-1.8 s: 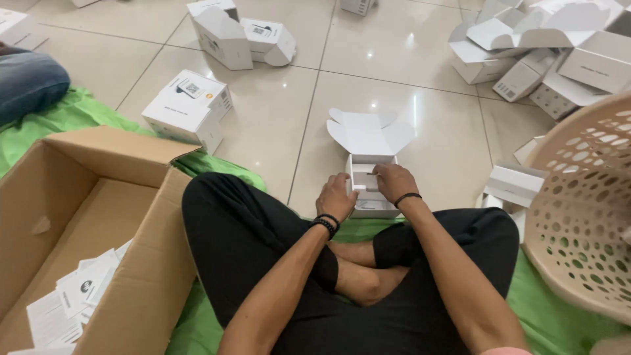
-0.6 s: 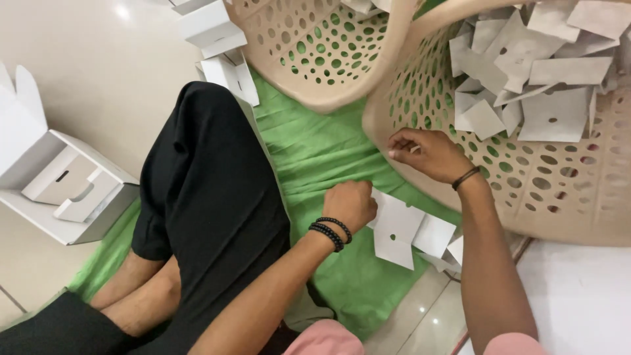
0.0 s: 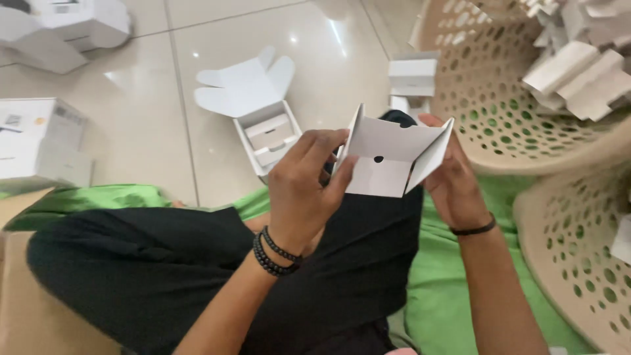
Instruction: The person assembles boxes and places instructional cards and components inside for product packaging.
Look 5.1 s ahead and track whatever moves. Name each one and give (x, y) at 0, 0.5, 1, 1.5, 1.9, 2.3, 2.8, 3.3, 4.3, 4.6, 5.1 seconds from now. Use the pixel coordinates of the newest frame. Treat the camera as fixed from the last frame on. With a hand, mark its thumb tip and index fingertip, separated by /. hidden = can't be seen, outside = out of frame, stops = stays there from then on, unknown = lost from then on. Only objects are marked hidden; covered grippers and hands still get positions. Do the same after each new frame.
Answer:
white product box with QR-code lid: (267, 140) (267, 140) (267, 140) (267, 140) (281, 159) (277, 155) (266, 151) (270, 156) (272, 158) (277, 154) (254, 146)
white folded cardboard insert with hole: (389, 156) (185, 177) (235, 153) (248, 146) (253, 144) (247, 145) (241, 149) (249, 151) (241, 153) (231, 152) (231, 152)
left hand: (355, 157)/(345, 132) (251, 150)/(251, 138) (249, 130)/(236, 114) (247, 148)/(238, 122) (254, 150)/(246, 128) (262, 156)/(247, 131) (274, 158)/(258, 128) (280, 166)/(269, 127) (269, 159)/(261, 142) (211, 113)/(197, 118) (164, 99)/(211, 108)
right hand: (451, 152)/(425, 118) (298, 142)/(291, 131) (300, 123)/(297, 101) (301, 126)/(301, 102) (303, 123)/(305, 99) (297, 130)/(299, 101) (291, 159)/(285, 115) (295, 163)/(290, 123) (299, 168)/(291, 127) (297, 101)/(297, 102) (295, 60)/(271, 79)

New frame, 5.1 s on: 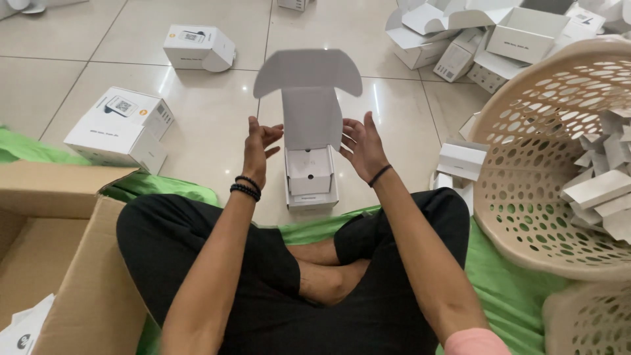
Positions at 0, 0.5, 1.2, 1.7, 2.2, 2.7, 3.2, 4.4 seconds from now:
white product box with QR-code lid: (311, 176) (306, 179) (315, 162) (317, 164) (320, 167) (325, 166) outside outside
left hand: (250, 120)/(280, 135) (242, 133)/(264, 133) (295, 160)/(294, 150) (295, 149)/(288, 143) (304, 169)/(289, 150) (293, 178)/(284, 157) (292, 167)/(284, 156) (344, 185)/(337, 165)
right hand: (367, 113)/(338, 123) (372, 140)/(349, 139) (333, 168)/(339, 150) (349, 153)/(352, 136) (336, 168)/(345, 151) (318, 199)/(316, 188) (314, 163)/(311, 140) (428, 129)/(433, 122)

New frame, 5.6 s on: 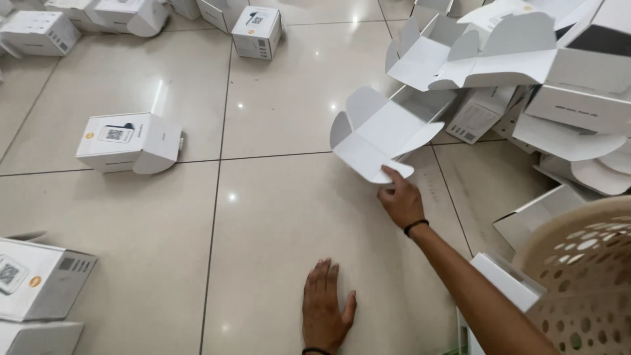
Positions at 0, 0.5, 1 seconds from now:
open empty white box with flaps: (404, 120) (306, 331) (280, 320)
left hand: (351, 292)/(334, 265) (264, 292)/(265, 273) (314, 317)/(305, 296)
right hand: (382, 192)/(386, 168) (361, 328)/(352, 301) outside

